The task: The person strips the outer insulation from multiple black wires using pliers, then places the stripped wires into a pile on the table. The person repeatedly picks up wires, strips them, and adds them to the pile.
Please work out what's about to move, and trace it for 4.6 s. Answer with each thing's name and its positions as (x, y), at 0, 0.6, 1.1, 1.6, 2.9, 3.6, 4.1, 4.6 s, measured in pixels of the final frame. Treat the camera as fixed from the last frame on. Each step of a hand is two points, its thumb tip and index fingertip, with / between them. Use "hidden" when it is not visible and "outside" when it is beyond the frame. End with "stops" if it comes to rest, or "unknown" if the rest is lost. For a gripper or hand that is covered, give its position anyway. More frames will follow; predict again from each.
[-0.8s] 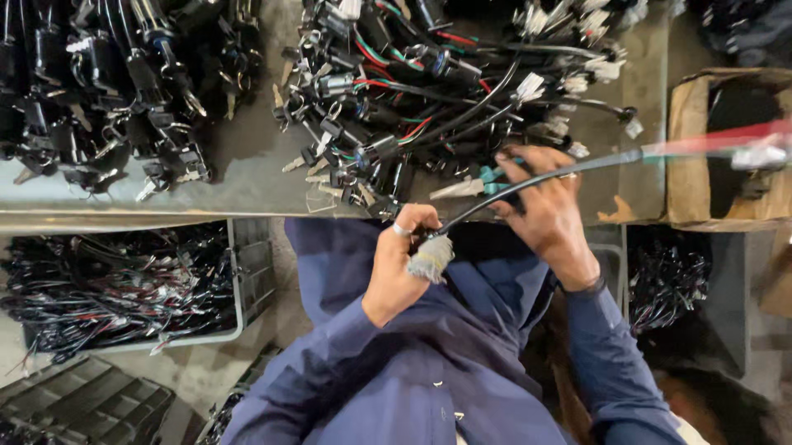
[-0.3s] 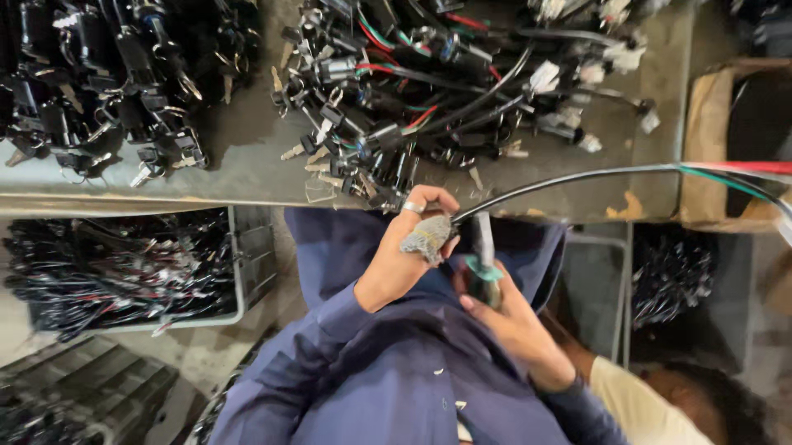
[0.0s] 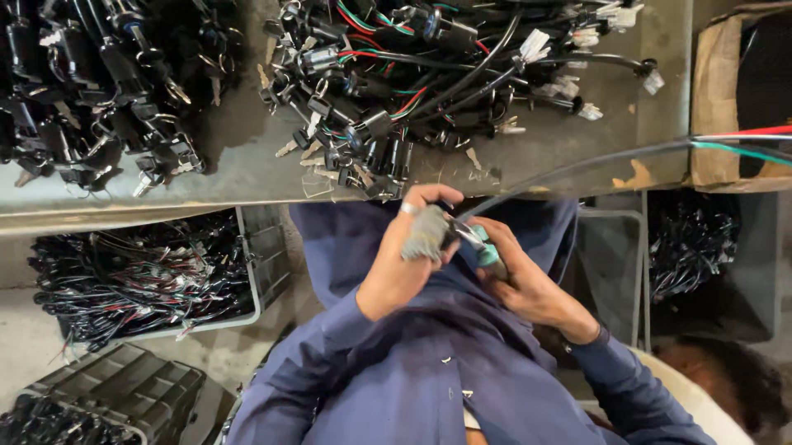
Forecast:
teal-handled needle-nose pliers: (485, 251) (494, 226) (483, 225) (474, 232) (480, 250) (482, 165) (490, 177) (507, 159)
ignition switch with black cable: (569, 167) (547, 159) (506, 151) (493, 160) (506, 185) (289, 32) (10, 70) outside
left hand: (443, 219)/(458, 199) (448, 245)/(456, 211) (452, 233)/(448, 225) (432, 238)/(429, 203) (441, 257)/(439, 210) (323, 138)/(265, 78) (40, 68)/outside (146, 44)/outside
right hand: (481, 273)/(471, 223) (510, 252)/(489, 204) (513, 252)/(486, 214) (488, 246)/(487, 229) (481, 264)/(481, 240) (503, 174)/(504, 143) (501, 188)/(509, 154) (496, 178)/(506, 140)

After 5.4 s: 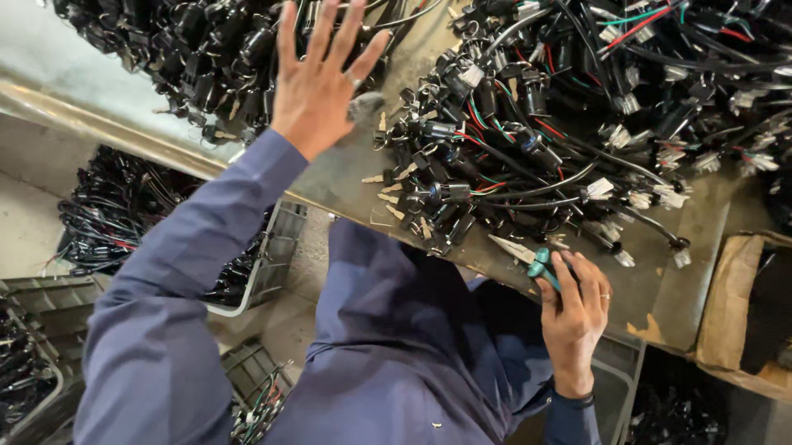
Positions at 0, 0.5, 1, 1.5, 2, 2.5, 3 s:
teal-handled needle-nose pliers: (538, 262) (544, 266) (568, 248) stops
ignition switch with black cable: hidden hidden (564, 166) (622, 202) (599, 332) (665, 367) (630, 300)
left hand: (349, 99)/(374, 34) (387, 96)/(394, 48) (530, 142)/(569, 121) (533, 283)/(563, 258) (526, 337)/(554, 324) (550, 367)/(567, 353) (522, 332)/(539, 321)
right hand: (538, 276)/(554, 256) (543, 283)/(554, 260) (547, 266)/(558, 246) (685, 169)/(645, 151) outside/(775, 318) outside (582, 326)/(569, 317)

